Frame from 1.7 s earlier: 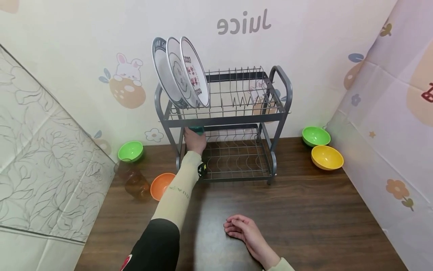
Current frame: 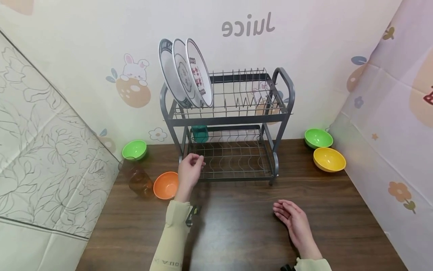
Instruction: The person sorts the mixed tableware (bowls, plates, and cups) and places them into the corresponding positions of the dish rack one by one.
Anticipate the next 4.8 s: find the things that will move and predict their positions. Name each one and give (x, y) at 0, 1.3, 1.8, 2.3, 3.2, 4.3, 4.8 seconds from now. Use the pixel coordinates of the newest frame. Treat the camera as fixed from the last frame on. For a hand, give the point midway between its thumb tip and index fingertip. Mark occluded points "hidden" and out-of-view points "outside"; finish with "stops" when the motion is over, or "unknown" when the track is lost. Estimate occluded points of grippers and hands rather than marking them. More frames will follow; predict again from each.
brown translucent cup: (141, 184) (141, 184) (141, 184) (140, 183) (141, 192) (198, 194) (221, 200)
left hand: (209, 157) (154, 189) (151, 187) (149, 190) (142, 187) (193, 193) (213, 199)
right hand: (288, 203) (251, 218) (252, 218) (268, 209) (282, 203) (268, 205) (251, 213)

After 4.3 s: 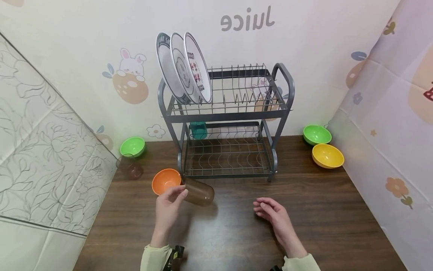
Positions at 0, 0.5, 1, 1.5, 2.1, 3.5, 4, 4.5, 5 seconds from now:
brown translucent cup: (198, 192) (220, 198) (233, 202) (237, 202) (237, 203) (233, 176) (232, 153) (230, 134) (227, 131)
left hand: (192, 191) (212, 196) (223, 200) (229, 204) (233, 206) (220, 205) stops
right hand: (266, 202) (250, 210) (250, 208) (251, 204) (247, 201) (240, 175) (240, 153) (238, 133) (234, 130)

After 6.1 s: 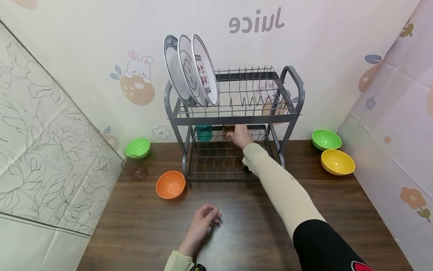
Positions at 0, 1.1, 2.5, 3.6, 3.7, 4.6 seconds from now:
left hand: (224, 212) (216, 208) (181, 192) (137, 168) (137, 168) (138, 172)
right hand: (237, 126) (238, 123) (255, 175) (295, 203) (294, 204) (285, 206)

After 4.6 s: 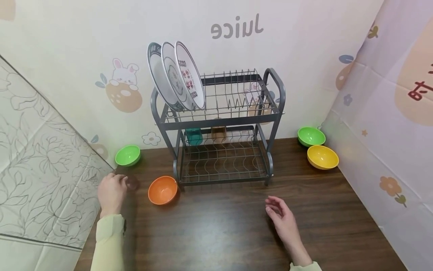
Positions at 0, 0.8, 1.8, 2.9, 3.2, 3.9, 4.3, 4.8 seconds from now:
pink translucent cup: (127, 180) (140, 177) (210, 199) (229, 210) (227, 211) (232, 192) (242, 170) (242, 145)
left hand: (128, 178) (136, 179) (197, 200) (223, 214) (225, 216) (226, 215) (219, 217) (211, 218)
right hand: (274, 203) (237, 221) (232, 216) (239, 211) (236, 212) (241, 194) (249, 172) (249, 144)

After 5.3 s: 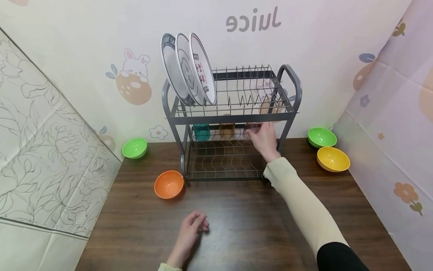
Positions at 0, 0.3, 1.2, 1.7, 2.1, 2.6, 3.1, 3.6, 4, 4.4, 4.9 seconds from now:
orange bowl: (169, 184) (169, 184) (169, 184) (169, 184) (169, 184) (169, 184) (169, 184) (169, 184) (165, 187) (164, 190) (175, 198)
left hand: (211, 218) (205, 219) (204, 219) (200, 217) (177, 208) (169, 204) (177, 196) (181, 198) (181, 199) (178, 199) (182, 205)
right hand: (260, 124) (261, 122) (260, 121) (261, 120) (261, 120) (265, 128) (276, 146) (283, 161) (285, 169) (284, 176) (277, 181)

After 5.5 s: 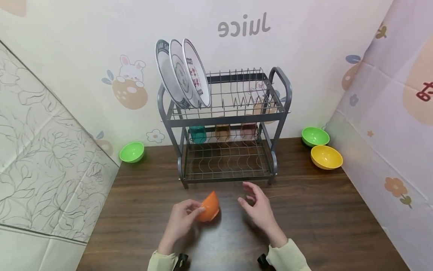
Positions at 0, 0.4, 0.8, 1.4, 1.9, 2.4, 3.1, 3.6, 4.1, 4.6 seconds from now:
orange bowl: (209, 207) (219, 217) (219, 222) (220, 224) (223, 210) (239, 175) (251, 156) stops
left hand: (210, 210) (221, 217) (225, 218) (223, 217) (207, 204) (189, 200) (181, 204) (204, 208) (219, 212) (215, 210)
right hand: (248, 192) (231, 207) (226, 224) (225, 223) (232, 213) (254, 175) (268, 155) (266, 155) (263, 156) (266, 160)

